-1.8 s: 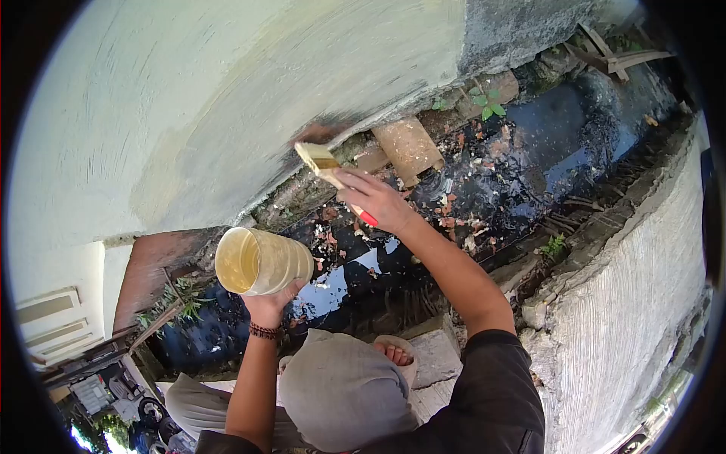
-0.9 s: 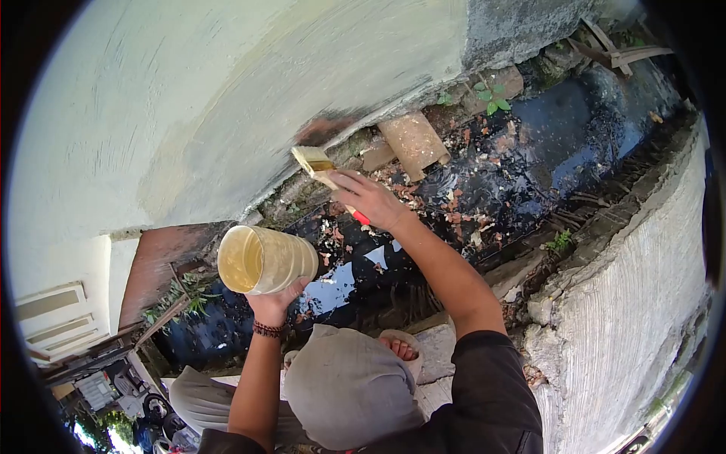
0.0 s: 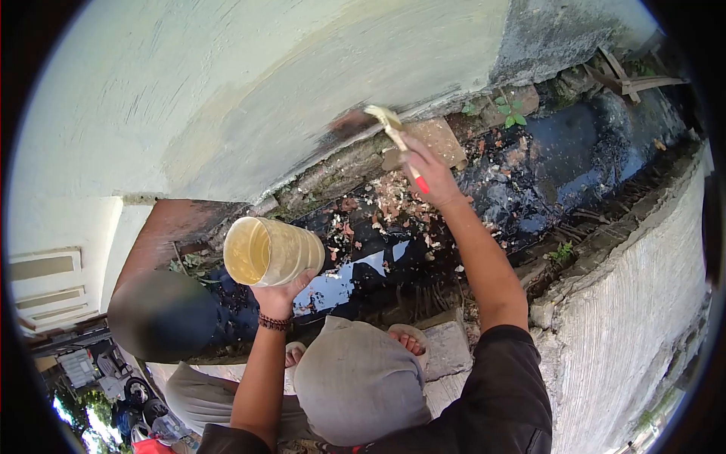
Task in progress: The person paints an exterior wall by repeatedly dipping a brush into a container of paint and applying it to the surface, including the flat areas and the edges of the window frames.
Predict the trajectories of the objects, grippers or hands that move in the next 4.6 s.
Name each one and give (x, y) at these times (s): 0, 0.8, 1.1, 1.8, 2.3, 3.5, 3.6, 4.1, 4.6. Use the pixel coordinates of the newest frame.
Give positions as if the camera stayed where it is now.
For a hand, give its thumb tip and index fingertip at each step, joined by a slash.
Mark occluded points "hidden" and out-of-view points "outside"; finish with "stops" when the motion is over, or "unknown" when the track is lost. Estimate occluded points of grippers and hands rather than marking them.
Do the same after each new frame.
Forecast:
wooden paintbrush with red tip: (399, 142) (338, 234) (113, 204) (69, 253) hidden (122, 141) outside (112, 242) (123, 186)
cream plastic paint container: (271, 252) (183, 229) (165, 263) (169, 268) (180, 267) (157, 282) (164, 285) (166, 290) (146, 303)
left hand: (309, 273)/(272, 241) (215, 268)/(175, 214) (191, 302)/(154, 246) (197, 303)/(161, 259) (207, 305)/(172, 255) (189, 323)/(151, 267) (195, 323)/(159, 266) (196, 324)/(164, 272) (177, 339)/(146, 284)
right hand: (410, 166)/(406, 158) (341, 235)/(346, 227) (92, 194)/(94, 158) (54, 262)/(53, 227) unknown

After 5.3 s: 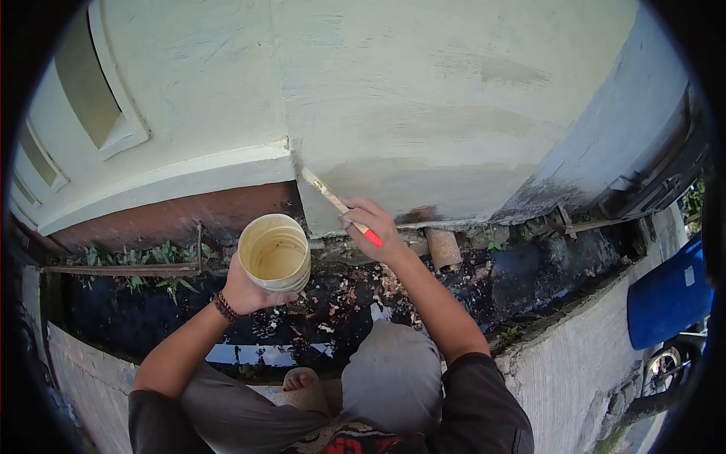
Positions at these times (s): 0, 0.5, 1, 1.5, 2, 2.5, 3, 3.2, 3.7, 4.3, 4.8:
wooden paintbrush with red tip: (338, 204) (323, 240) (426, 151) (349, 176) (301, 217) (281, 226) (287, 225) (284, 227) (282, 225) (291, 243) (310, 234)
cream plastic paint container: (285, 243) (280, 241) (311, 215) (307, 212) (306, 221) (290, 216) (291, 222) (296, 219) (294, 217) (296, 228) (301, 228)
right hand: (353, 212)/(357, 209) (338, 252)/(333, 247) (451, 114)/(444, 111) (353, 148)/(369, 155) (289, 215)/(319, 202) (275, 228)/(304, 212) (279, 226)/(308, 215) (290, 215)/(317, 205) (303, 234)/(292, 211) (321, 236)/(301, 231) (317, 236)/(316, 214)

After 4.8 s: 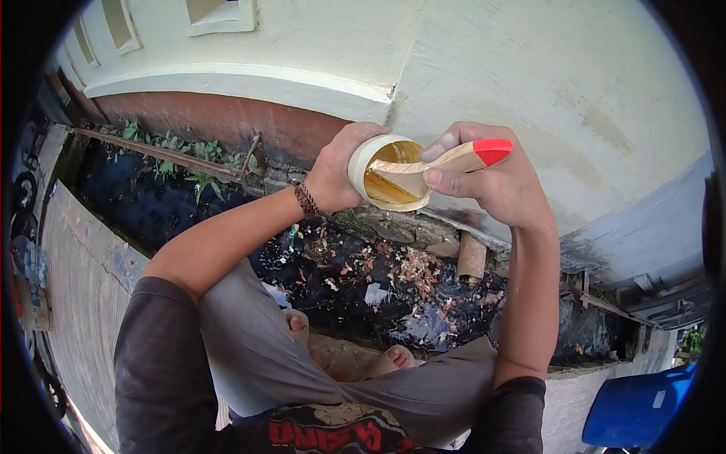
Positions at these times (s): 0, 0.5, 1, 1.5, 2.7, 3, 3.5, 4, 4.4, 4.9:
wooden paintbrush with red tip: (417, 175) (402, 156) (449, 158) (550, 228) (485, 253) (511, 260) (511, 260) (487, 247) (490, 250) (465, 234)
cream plastic paint container: (389, 173) (388, 152) (386, 174) (391, 178) (375, 247) (378, 249) (381, 251) (376, 253) stops
left hand: (386, 190)/(386, 129) (388, 202)/(388, 131) (381, 217)/(391, 149) (384, 226)/(394, 164) (386, 280)/(374, 243) (391, 281)/(376, 247) (391, 281)/(379, 250) (384, 285)/(379, 252) (383, 279)/(373, 244) (386, 278)/(375, 247)
right hand: (426, 179)/(430, 160) (416, 178)/(413, 161) (476, 146)/(475, 137) (561, 244)/(562, 239) (482, 256)/(484, 256) (507, 259)/(509, 259) (509, 260)/(511, 259) (480, 249)/(484, 249) (479, 252)/(483, 250) (460, 243)/(464, 240)

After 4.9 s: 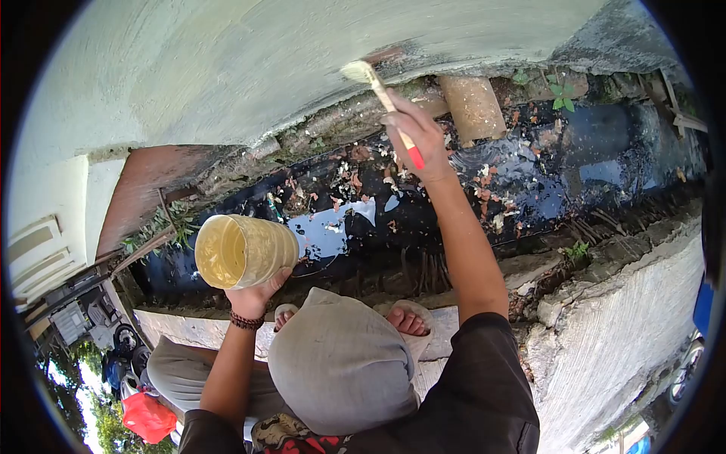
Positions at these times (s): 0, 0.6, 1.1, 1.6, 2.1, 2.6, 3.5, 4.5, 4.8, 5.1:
wooden paintbrush with red tip: (387, 104) (395, 93) (303, 152) (394, 93) (473, 108) (356, 120) (478, 85) (79, 327) (86, 327) (93, 320)
cream plastic paint container: (245, 252) (250, 248) (239, 256) (234, 260) (228, 259) (194, 258) (158, 285) (174, 228) (153, 235) (135, 246)
left hand: (287, 274)/(255, 241) (291, 270)/(258, 236) (282, 275)/(246, 240) (275, 273)/(238, 244) (269, 270)/(228, 242) (233, 266)/(194, 241) (193, 299)/(157, 272) (199, 252)/(149, 211) (183, 264)/(130, 218) (164, 263)/(106, 228)
right hand: (389, 125)/(390, 119) (393, 116)/(394, 109) (321, 162)/(320, 157) (381, 108)/(384, 106) (460, 113)/(464, 113) (357, 136)/(356, 130) (456, 103)/(461, 96) unknown

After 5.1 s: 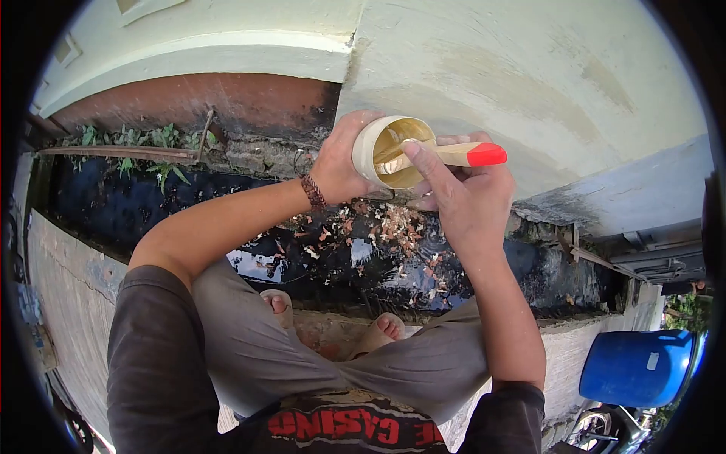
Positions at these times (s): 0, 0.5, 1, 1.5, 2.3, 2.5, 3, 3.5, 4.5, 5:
wooden paintbrush with red tip: (422, 158) (393, 109) (378, 97) (378, 98) (391, 126) (386, 132) (385, 134) (372, 141) (393, 134) (384, 126)
cream plastic paint container: (394, 152) (379, 110) (374, 101) (371, 99) (367, 131) (368, 133) (364, 130) (360, 138) (366, 133) (369, 124)
left hand: (389, 179)/(383, 117) (384, 124)/(366, 57) (378, 108)/(355, 46) (373, 113)/(349, 47) (363, 146)/(360, 83) (364, 143)/(361, 86) (358, 147)/(352, 87) (360, 149)/(355, 86) (354, 160)/(358, 93) (356, 175)/(367, 97)
right hand: (413, 148)/(436, 146) (395, 109)/(418, 112) (371, 98)/(396, 97) (377, 94)/(406, 101) (385, 121)/(405, 128) (396, 121)/(412, 127) (397, 134)/(411, 129) (392, 152)/(379, 129) (417, 156)/(411, 137) (403, 144)/(399, 132)

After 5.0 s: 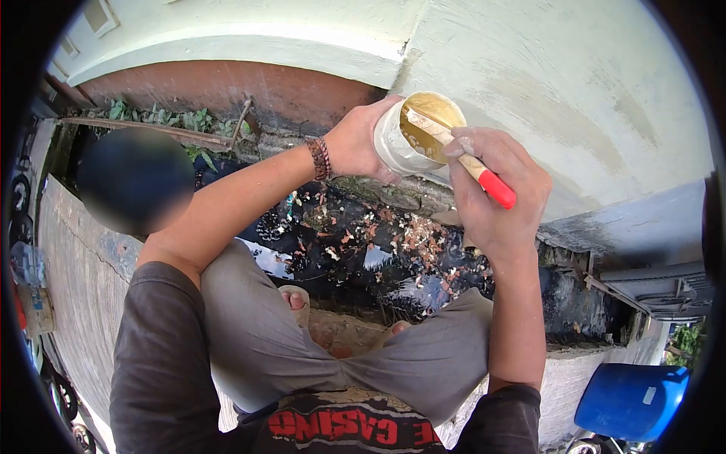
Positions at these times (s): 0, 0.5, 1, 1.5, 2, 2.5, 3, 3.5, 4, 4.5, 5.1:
wooden paintbrush with red tip: (445, 138) (449, 137) (453, 155) (488, 146) (577, 154) (511, 272) (527, 255) (522, 235) (527, 241) (512, 230) (494, 217)
cream plastic paint container: (419, 134) (418, 132) (414, 145) (409, 142) (429, 144) (406, 142) (392, 181) (387, 203) (387, 204) (389, 201) (394, 199)
left hand: (401, 182)/(419, 108) (396, 182)/(416, 112) (394, 179)/(416, 117) (395, 184)/(418, 119) (418, 196)/(430, 119) (398, 199)/(401, 157) (396, 229)/(384, 188) (392, 244)/(387, 208) (395, 249)/(385, 206) (398, 244)/(388, 191) (404, 240)/(393, 188)
right hand: (459, 158)/(460, 147) (467, 159)/(466, 147) (488, 170)/(495, 149) (522, 154)/(527, 141) (594, 188)/(587, 180) (517, 289)/(514, 281) (526, 262)/(529, 260) (521, 241)/(525, 241) (525, 245)/(528, 245) (510, 237)/(512, 238) (491, 222)/(494, 223)

